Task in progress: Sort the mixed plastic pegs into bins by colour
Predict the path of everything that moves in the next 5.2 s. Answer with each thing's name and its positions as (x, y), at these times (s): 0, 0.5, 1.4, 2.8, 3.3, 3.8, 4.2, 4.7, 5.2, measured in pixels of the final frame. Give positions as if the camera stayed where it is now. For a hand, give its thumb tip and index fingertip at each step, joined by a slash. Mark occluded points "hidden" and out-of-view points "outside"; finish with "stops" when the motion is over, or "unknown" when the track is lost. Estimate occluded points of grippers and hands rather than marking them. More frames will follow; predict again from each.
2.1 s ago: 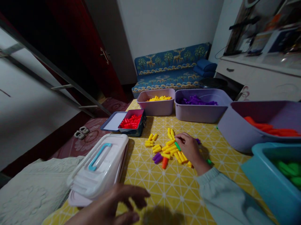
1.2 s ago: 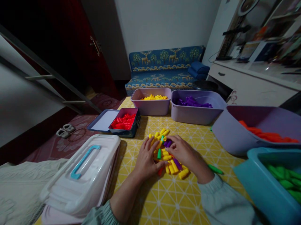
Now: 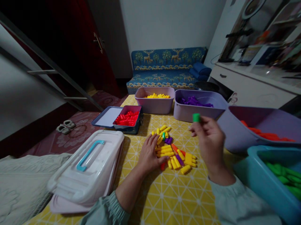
long green plastic peg: (216, 164) (216, 164) hidden (183, 122) hidden hidden hidden hidden hidden
small green plastic peg: (164, 135) (164, 135) (164, 135) (156, 140) (156, 140) (155, 140) (158, 143) (175, 124) hidden
left hand: (167, 158)/(160, 137) (167, 157)/(161, 137) (168, 157)/(160, 136) (157, 144)/(157, 142) (157, 144)/(157, 143) (156, 143)/(157, 143) (157, 146)/(159, 143) (156, 144)/(158, 143) (153, 143)/(156, 142)
right hand: (193, 123)/(194, 119) (287, 123)/(264, 110) (165, 134)/(162, 130) (178, 124)/(181, 118) unknown

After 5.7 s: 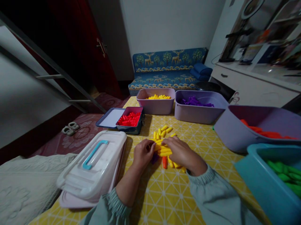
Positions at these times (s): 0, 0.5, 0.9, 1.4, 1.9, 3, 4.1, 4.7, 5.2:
bunch of yellow pegs: (161, 146) (163, 145) (158, 144) (153, 143) (157, 145) (157, 140) (154, 140) (152, 92) hidden
left hand: (154, 144)/(155, 145) (156, 146)/(158, 143) (156, 143)/(156, 139) (148, 138)/(149, 140) (156, 148)/(157, 144) (155, 143)/(156, 139) (160, 142)/(156, 137) (153, 88)/(152, 87) (158, 95)/(158, 91)
right hand: (172, 152)/(162, 144) (169, 146)/(166, 144) (159, 143)/(159, 142) (161, 145)/(161, 143) (164, 148)/(159, 140) (165, 140)/(162, 135) (159, 136)/(159, 135) (165, 133)/(163, 138) (165, 133)/(163, 138)

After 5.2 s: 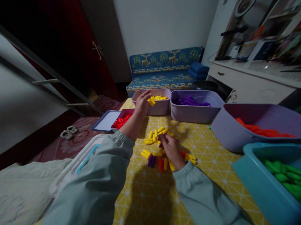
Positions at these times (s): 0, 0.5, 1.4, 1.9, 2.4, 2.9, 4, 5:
yellow double peg: (151, 101) (152, 118) (152, 117) (154, 81) hidden hidden hidden hidden
handful of yellow pegs: hidden hidden hidden (157, 135) (159, 135) (162, 140) (159, 137) (163, 138)
left hand: (152, 96)/(152, 93) (153, 144)/(155, 131) (157, 125)/(157, 119) (159, 97)/(159, 86) (158, 140)/(157, 130) (161, 145)/(162, 137) (160, 140)/(160, 134) (161, 139)/(161, 130)
right hand: (159, 134)/(158, 140) (161, 134)/(159, 138) (161, 134)/(158, 139) (161, 135)/(159, 140) (167, 131)/(163, 135) (169, 143)/(164, 132) (162, 135)/(161, 134) (167, 133)/(166, 133)

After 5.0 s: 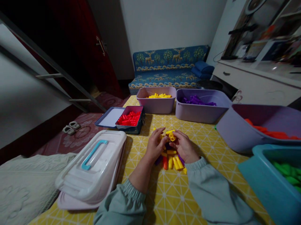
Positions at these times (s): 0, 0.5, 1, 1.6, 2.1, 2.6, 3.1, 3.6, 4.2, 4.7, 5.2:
handful of yellow pegs: (169, 136) (166, 127) (164, 98) hidden hidden hidden hidden hidden hidden hidden hidden
purple double peg: hidden hidden (174, 132) (174, 132) (174, 132) (174, 132) (174, 132) (172, 134) (176, 131) (182, 122) hidden
left hand: (167, 137)/(167, 128) (165, 117)/(164, 115) (160, 91)/(160, 90) (168, 157)/(166, 137) (173, 153)/(176, 140) (166, 142)/(169, 138) (165, 137)/(161, 129) (169, 143)/(170, 133) (166, 140)/(166, 135) stops
right hand: (173, 131)/(172, 131) (168, 121)/(167, 122) unknown

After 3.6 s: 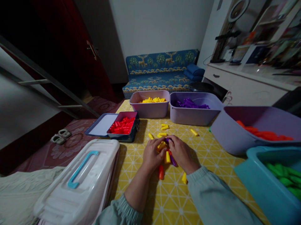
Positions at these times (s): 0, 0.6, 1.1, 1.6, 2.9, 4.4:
purple double peg: (167, 141) (171, 138) (176, 128) hidden hidden hidden
small bunch of yellow pegs: hidden hidden hidden (162, 143) (161, 140) (151, 129)
left hand: (165, 149)/(165, 138) (162, 146)/(161, 141) (163, 146)/(163, 141) (162, 145)/(162, 141) (158, 139)/(161, 138) (152, 127)/(150, 124)
right hand: (171, 141)/(167, 138) (173, 136)/(171, 134) (178, 126)/(178, 123) (176, 144)/(175, 138) (166, 139)/(165, 139) (171, 139)/(170, 139)

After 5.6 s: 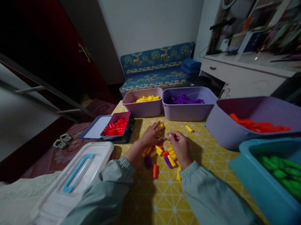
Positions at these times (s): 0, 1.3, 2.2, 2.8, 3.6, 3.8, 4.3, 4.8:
green plastic peg piece: (205, 124) (205, 124) hidden hidden (205, 124) (203, 124) (175, 125) (157, 142)
left hand: (165, 138)/(166, 128) (190, 130)/(195, 127) (198, 132)/(207, 128) (198, 127)/(209, 120) (207, 130)/(207, 122) (204, 130)/(204, 124) (174, 129)/(174, 124) (156, 147)/(158, 140)
right hand: (171, 134)/(168, 134) (194, 136)/(194, 135) (198, 132)/(191, 132) (197, 131)/(189, 131) (199, 133)/(194, 134) (198, 133)/(193, 136) (181, 130)/(174, 137) (190, 133)/(190, 128)

